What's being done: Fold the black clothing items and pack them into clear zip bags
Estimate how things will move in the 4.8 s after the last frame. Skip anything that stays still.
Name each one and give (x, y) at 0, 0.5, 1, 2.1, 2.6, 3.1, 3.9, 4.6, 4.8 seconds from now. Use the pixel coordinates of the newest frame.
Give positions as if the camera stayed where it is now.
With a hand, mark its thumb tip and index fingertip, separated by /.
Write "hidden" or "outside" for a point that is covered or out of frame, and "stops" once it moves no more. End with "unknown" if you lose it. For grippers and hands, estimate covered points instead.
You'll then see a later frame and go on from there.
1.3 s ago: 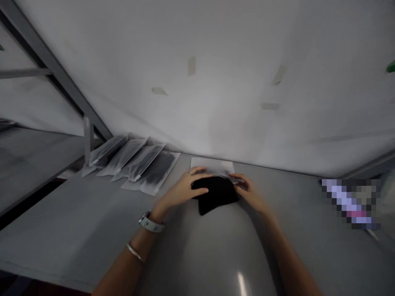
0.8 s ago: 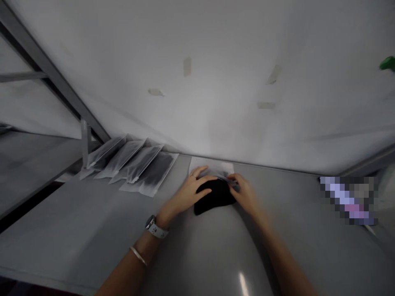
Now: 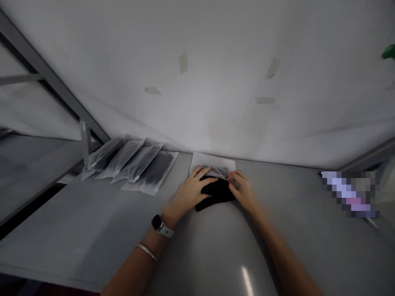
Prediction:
black folded garment: (217, 192) (213, 188) (216, 182) (222, 181) (220, 184) (219, 179) (223, 172) stops
clear zip bag: (214, 165) (215, 164) (218, 165) (226, 168) (228, 167) (227, 171) stops
left hand: (208, 193)/(217, 180) (209, 197)/(213, 172) (216, 200)/(219, 171) (212, 184)/(222, 181) (207, 184)/(210, 184) (208, 186)/(207, 190) (207, 190)/(210, 190) (211, 184)/(216, 187) (208, 184)/(214, 189)
right hand: (231, 182)/(226, 182) (221, 196)/(221, 180) (227, 184)/(225, 180) (225, 184)/(221, 179) (226, 187)/(222, 179) (227, 179)/(223, 177) (233, 180)/(229, 178) (228, 180)/(226, 177) (226, 186)/(229, 178)

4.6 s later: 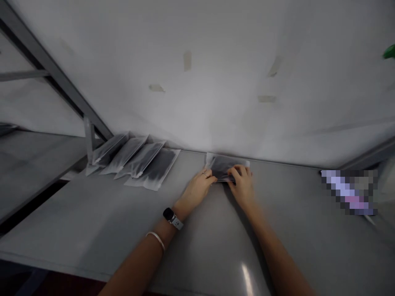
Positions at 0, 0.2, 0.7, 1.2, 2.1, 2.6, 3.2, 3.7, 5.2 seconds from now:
black folded garment: (223, 169) (223, 170) (220, 171) (220, 178) (219, 188) hidden hidden hidden hidden
clear zip bag: (226, 167) (226, 168) (222, 171) (221, 175) (216, 195) (212, 200) (222, 189) (220, 186) (180, 148)
left hand: (212, 181)/(217, 184) (209, 181)/(215, 185) (197, 177)/(203, 183) (219, 186)/(221, 173) (232, 192)/(228, 187) (236, 192)/(238, 193) (220, 178)/(223, 181) (214, 175)/(216, 178) (176, 157)/(168, 148)
right hand: (229, 177)/(227, 174) (227, 182)/(229, 175) (239, 189)/(236, 187) (239, 186)/(235, 188) (246, 187)/(245, 189) (240, 194)/(237, 197) (253, 184)/(250, 188) (259, 180)/(257, 184) (241, 185)/(242, 176)

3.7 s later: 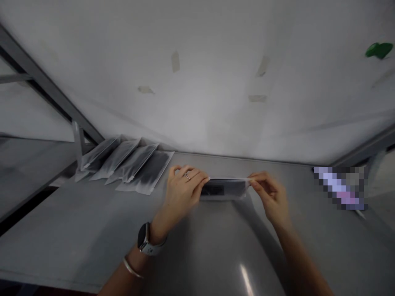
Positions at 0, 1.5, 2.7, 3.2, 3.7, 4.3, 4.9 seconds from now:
clear zip bag: (213, 188) (173, 151) (101, 152) (87, 150) (91, 154) stops
left hand: (206, 177)/(208, 180) (166, 160)/(158, 152) (89, 165)/(90, 157) (110, 167)/(119, 153) (219, 206)/(222, 187) (219, 189)/(219, 173) (220, 189)/(217, 173)
right hand: (251, 181)/(249, 185) (235, 186)/(236, 177) (230, 187)/(229, 187) (225, 191)/(222, 189) (219, 194)/(217, 180) (219, 182)/(216, 172) (219, 185)/(215, 172)

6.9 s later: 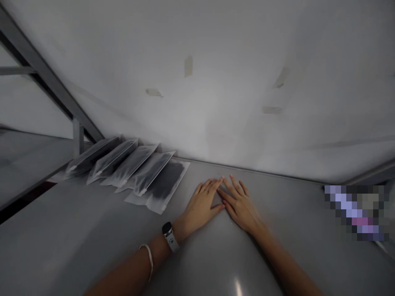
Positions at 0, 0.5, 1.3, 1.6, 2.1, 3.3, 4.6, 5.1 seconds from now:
clear zip bag: (165, 183) (165, 183) (177, 178) (212, 186) (220, 184) (223, 178) (210, 193) (218, 190)
black garment: hidden hidden hidden hidden hidden hidden (212, 189) (238, 193)
left hand: (223, 204)/(222, 180) (221, 204)/(223, 186) (187, 184)/(192, 185) (215, 203)/(219, 203) (199, 183)/(202, 187) (205, 181)/(203, 184) (227, 221)/(231, 225) (193, 198)/(220, 183)
right hand: (226, 200)/(216, 189) (226, 200)/(217, 189) (237, 199)/(230, 192) (239, 199)/(230, 195) (240, 200)/(232, 195) (246, 189)/(243, 184) (224, 203)/(218, 197) (244, 192)/(238, 185)

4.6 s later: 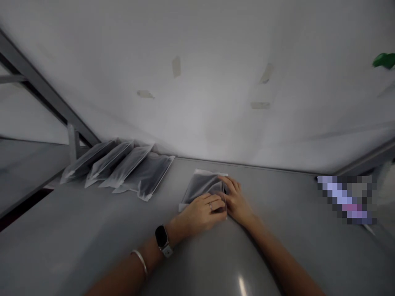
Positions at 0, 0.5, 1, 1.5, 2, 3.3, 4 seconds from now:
clear zip bag: (204, 188) (211, 185) (186, 188) (176, 197) stops
black garment: (207, 186) (232, 188) (240, 185) (218, 201) (221, 202) (224, 194) (262, 207)
left hand: (222, 215)/(225, 218) (190, 195)/(214, 179) (176, 207)/(190, 186) (217, 200)/(215, 175) (193, 187)/(200, 185) (174, 168)/(179, 165) (211, 162)/(211, 159)
right hand: (220, 199)/(213, 193) (238, 186)/(233, 180) (251, 178)/(246, 174) (230, 196)/(225, 184) (249, 192)/(247, 189) (263, 174)/(262, 172) (300, 167)/(299, 168)

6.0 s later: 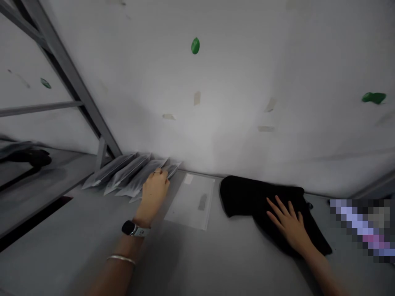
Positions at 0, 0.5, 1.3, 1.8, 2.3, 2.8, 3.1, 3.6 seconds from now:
clear zip bag with black garment: (162, 176) (173, 168) (232, 211) (245, 218) (234, 209) (228, 203) (231, 207) (237, 212)
left hand: (166, 178)/(167, 180) (169, 170)/(170, 171) (212, 197)/(212, 195) (223, 210)/(220, 213) (212, 194)/(210, 198) (203, 185)/(200, 187) (206, 189)/(205, 190) (212, 196)/(211, 197)
right hand: (268, 213)/(268, 200) (267, 208)/(270, 192) (250, 214)/(249, 213) (238, 220)/(234, 208) (251, 204)/(248, 207) (259, 203)/(257, 202) (258, 211)/(247, 212) (245, 226)/(243, 206)

